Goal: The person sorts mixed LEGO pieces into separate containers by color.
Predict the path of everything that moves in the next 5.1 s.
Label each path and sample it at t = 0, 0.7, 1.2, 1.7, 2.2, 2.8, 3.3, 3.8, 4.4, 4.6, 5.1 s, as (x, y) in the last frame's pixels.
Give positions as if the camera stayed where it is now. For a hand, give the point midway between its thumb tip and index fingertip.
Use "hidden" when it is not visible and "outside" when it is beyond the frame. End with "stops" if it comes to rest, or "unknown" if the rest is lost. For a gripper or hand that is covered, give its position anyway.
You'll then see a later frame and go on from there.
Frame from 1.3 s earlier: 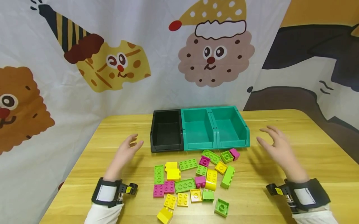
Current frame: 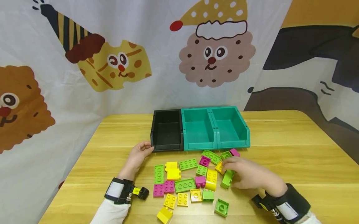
long lime green brick: (227, 179) (226, 180) (227, 178) (226, 176) (224, 162) (235, 131) (232, 128) (228, 130) (226, 131) stops
right hand: (230, 180) (231, 180) (230, 179) (229, 178) (225, 165) (240, 132) (237, 129) (233, 130) (231, 133) (230, 133) (228, 135)

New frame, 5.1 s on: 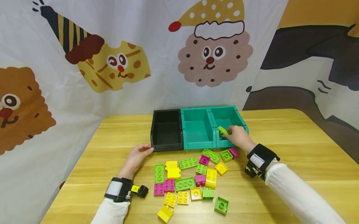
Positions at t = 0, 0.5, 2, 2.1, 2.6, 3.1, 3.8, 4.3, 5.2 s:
right hand: (227, 134) (227, 133) (236, 149) (235, 150) (234, 154) stops

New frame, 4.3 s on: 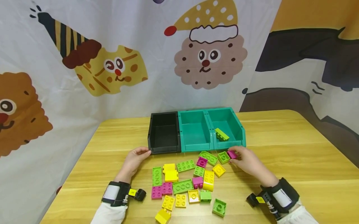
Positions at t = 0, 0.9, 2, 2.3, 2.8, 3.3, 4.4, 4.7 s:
small magenta brick: (232, 154) (232, 154) (232, 154) (232, 154) (232, 152) (224, 140) (196, 137) (194, 139)
right hand: (232, 156) (232, 156) (232, 156) (232, 156) (233, 153) (224, 140) (195, 138) (193, 139)

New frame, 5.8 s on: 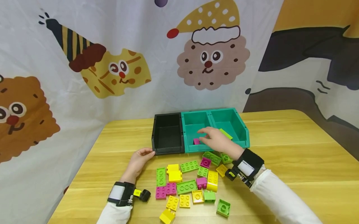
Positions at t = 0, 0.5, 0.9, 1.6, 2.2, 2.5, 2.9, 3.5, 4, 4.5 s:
right hand: (200, 136) (216, 145) (222, 151) (221, 160) (224, 160) stops

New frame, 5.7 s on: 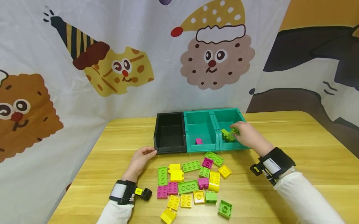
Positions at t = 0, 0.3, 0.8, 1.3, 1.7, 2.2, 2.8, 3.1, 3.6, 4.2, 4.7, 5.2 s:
square lime green brick: (235, 131) (233, 136) (233, 137) (234, 137) (235, 137) stops
right hand: (235, 131) (235, 135) (239, 138) (236, 139) (233, 138) (232, 139) (223, 156) (221, 162) (221, 173) (225, 179) (224, 177) (224, 172)

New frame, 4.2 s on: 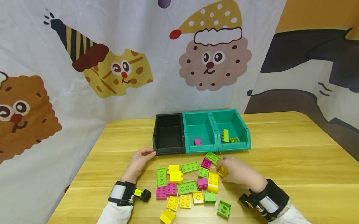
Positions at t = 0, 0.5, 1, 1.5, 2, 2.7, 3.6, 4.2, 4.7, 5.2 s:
square yellow brick: (223, 171) (223, 171) (224, 167) (206, 153) (182, 147) (168, 144) hidden hidden hidden (171, 145)
right hand: (223, 179) (223, 177) (223, 172) (203, 157) (179, 151) (166, 146) (168, 145) (162, 150) (167, 152) (180, 161)

